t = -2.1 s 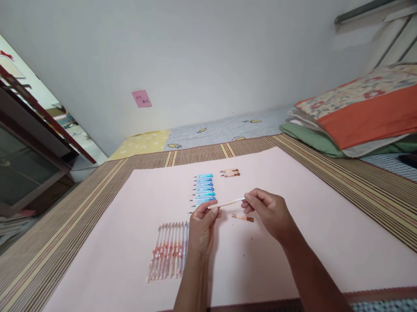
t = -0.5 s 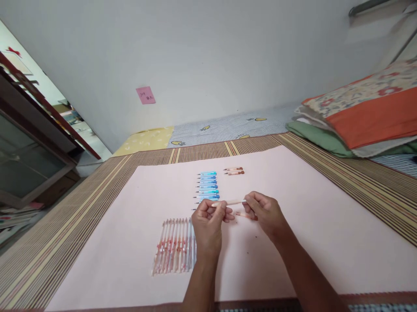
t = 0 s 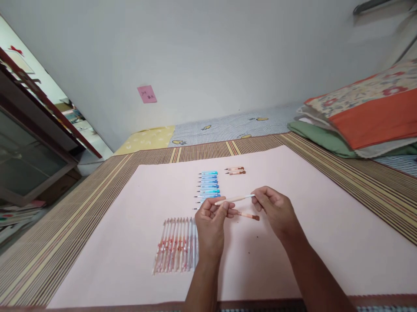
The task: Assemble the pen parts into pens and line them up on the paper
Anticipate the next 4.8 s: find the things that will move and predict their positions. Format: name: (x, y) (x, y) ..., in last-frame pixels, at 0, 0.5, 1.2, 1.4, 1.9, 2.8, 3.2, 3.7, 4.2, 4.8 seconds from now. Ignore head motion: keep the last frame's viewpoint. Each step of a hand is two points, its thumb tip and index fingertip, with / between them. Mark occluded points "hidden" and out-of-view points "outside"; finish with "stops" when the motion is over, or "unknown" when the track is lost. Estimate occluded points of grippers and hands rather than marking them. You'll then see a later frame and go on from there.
peach pen barrel: (228, 200) (239, 210) (242, 230) (241, 230) (239, 228) (236, 226) (237, 224) (226, 216) stops
white pen refill: (246, 197) (249, 202) (244, 209) (241, 210) (241, 209) (247, 204) (258, 199) (252, 203) (248, 207) (248, 208)
left hand: (229, 201)/(225, 200) (244, 209)/(238, 212) (243, 205)/(253, 219) (241, 204)/(249, 216) (241, 204)/(248, 214) (233, 202)/(253, 216) (243, 212)/(246, 218) (233, 217)/(232, 214) (223, 222)/(229, 221) (225, 216)/(224, 218)
right hand: (254, 190)/(255, 201) (254, 189)/(255, 200) (242, 194)/(243, 206) (237, 199)/(240, 209) (239, 197)/(240, 207) (250, 191)/(247, 200) (267, 184)/(262, 191) (259, 188)/(258, 194) (253, 192)/(252, 199) (252, 191)/(251, 199)

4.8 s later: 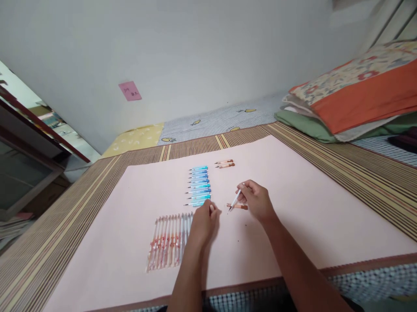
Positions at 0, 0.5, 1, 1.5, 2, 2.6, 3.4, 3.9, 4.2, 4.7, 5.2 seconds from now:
peach pen barrel: (214, 209) (206, 202) (207, 200) (200, 201) (200, 200) (196, 194) (198, 196) (199, 196) (204, 200) (206, 203) (206, 199)
white pen refill: (235, 199) (232, 195) (229, 189) (220, 196) (215, 200) (213, 192) (212, 197) (212, 199) (219, 197) (204, 187) (208, 187)
peach pen top with brown cap: (238, 206) (238, 206) (238, 206) hidden hidden hidden hidden hidden hidden (233, 205) (237, 191)
left hand: (215, 209)/(214, 212) (210, 198)/(211, 201) (203, 199)/(204, 198) (198, 200)/(198, 200) (197, 199)/(197, 200) (195, 194)/(197, 194) (205, 195)/(206, 198) (210, 195)/(209, 201) (214, 200)/(213, 200) (212, 200)/(213, 202) (210, 201)/(213, 202)
right hand: (238, 183)/(238, 191) (239, 181)/(237, 188) (243, 178)/(237, 181) (231, 195)/(222, 193) (225, 204)/(214, 198) (228, 188)/(222, 190) (219, 195)/(215, 199) (217, 196)/(217, 210) (225, 190)/(224, 201) (236, 202)/(233, 199) (235, 192)/(237, 193)

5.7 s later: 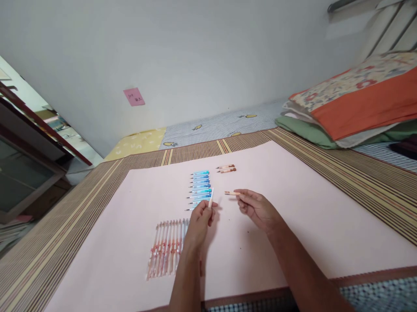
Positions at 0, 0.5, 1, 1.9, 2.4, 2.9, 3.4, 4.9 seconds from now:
peach pen barrel: (210, 204) (199, 205) (191, 204) (213, 209) (214, 209) (212, 207) (202, 204) (219, 211)
white pen refill: (212, 192) (198, 192) (190, 192) (216, 197) (218, 199) (213, 196) (200, 194) (227, 200)
peach pen top with brown cap: (237, 194) (212, 207) (200, 203) (223, 208) (223, 212) (224, 208) (214, 203) (241, 188)
tiny pen spring: (229, 219) hidden hidden (225, 200) (227, 207) (225, 202) hidden hidden
left hand: (214, 205)/(216, 208) (210, 202)/(210, 203) (201, 200)/(202, 200) (224, 208)/(226, 208) (225, 211)/(227, 213) (224, 208)/(226, 210) (215, 203)/(213, 200) (224, 207)/(229, 209)
right hand: (239, 195)/(237, 193) (218, 202)/(212, 215) (228, 211)/(224, 216) (227, 198)/(224, 198) (227, 202)/(226, 203) (228, 200)/(223, 199) (216, 209)/(216, 208) (237, 188)/(234, 190)

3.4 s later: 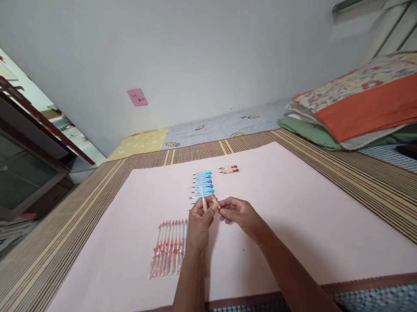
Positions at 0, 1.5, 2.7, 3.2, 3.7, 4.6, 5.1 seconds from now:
peach pen barrel: (205, 205) (221, 212) (225, 210) (224, 214) (226, 210) (233, 206) (233, 203)
white pen refill: (203, 194) (230, 201) hidden hidden hidden hidden hidden
peach pen top with brown cap: (216, 204) (244, 189) (237, 195) (236, 194) (247, 190) (248, 189) (246, 185)
left hand: (218, 203)/(215, 201) (226, 208)/(231, 210) (230, 207)/(235, 218) (231, 208)/(219, 198) (232, 209)/(230, 215) (233, 211)/(234, 209) (234, 206)/(233, 213)
right hand: (219, 210)/(218, 208) (240, 188)/(237, 191) (229, 206)/(229, 207) (226, 202)/(230, 205) (235, 194)/(239, 200) (240, 189)/(239, 197) (240, 191)/(233, 193)

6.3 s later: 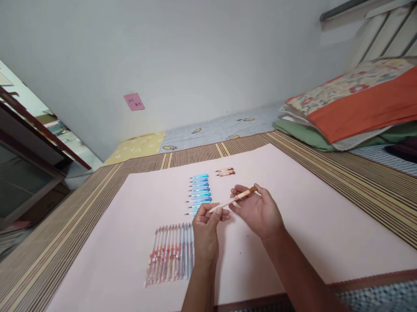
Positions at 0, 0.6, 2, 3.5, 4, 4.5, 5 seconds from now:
peach pen barrel: (220, 206) (218, 206) (216, 206) (213, 229) (204, 235) stops
peach pen top with brown cap: (244, 194) (245, 194) (243, 195) (222, 256) (208, 264) (203, 265) (204, 267)
left hand: (221, 207)/(218, 207) (220, 206)/(218, 207) (218, 205)/(217, 206) (155, 205)/(158, 206) (170, 205)/(170, 207) (174, 204)/(175, 208) (176, 204)/(177, 208)
right hand: (253, 183)/(243, 187) (259, 181)/(239, 189) (256, 184)/(236, 191) (212, 244)/(208, 228) (208, 253)/(199, 230) (207, 255)/(198, 238) (207, 263)/(203, 251)

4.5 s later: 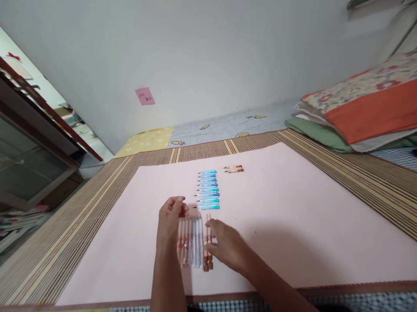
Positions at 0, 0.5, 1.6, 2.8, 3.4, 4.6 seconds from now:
peach pen top with brown cap: (236, 171) (236, 171) (236, 171) (239, 183) (243, 189) (244, 192)
white pen refill: hidden hidden hidden (230, 183) (232, 190) (238, 196)
left hand: (184, 196)/(184, 200) (185, 197)/(186, 200) (186, 196)/(187, 199) (190, 196)/(191, 199) (194, 196)/(196, 200) (236, 228)/(233, 219)
right hand: (214, 246)/(205, 230) (214, 254)/(210, 243) (239, 191)/(234, 190) (243, 183)/(239, 181) (251, 182)/(247, 184) (242, 227)/(240, 222)

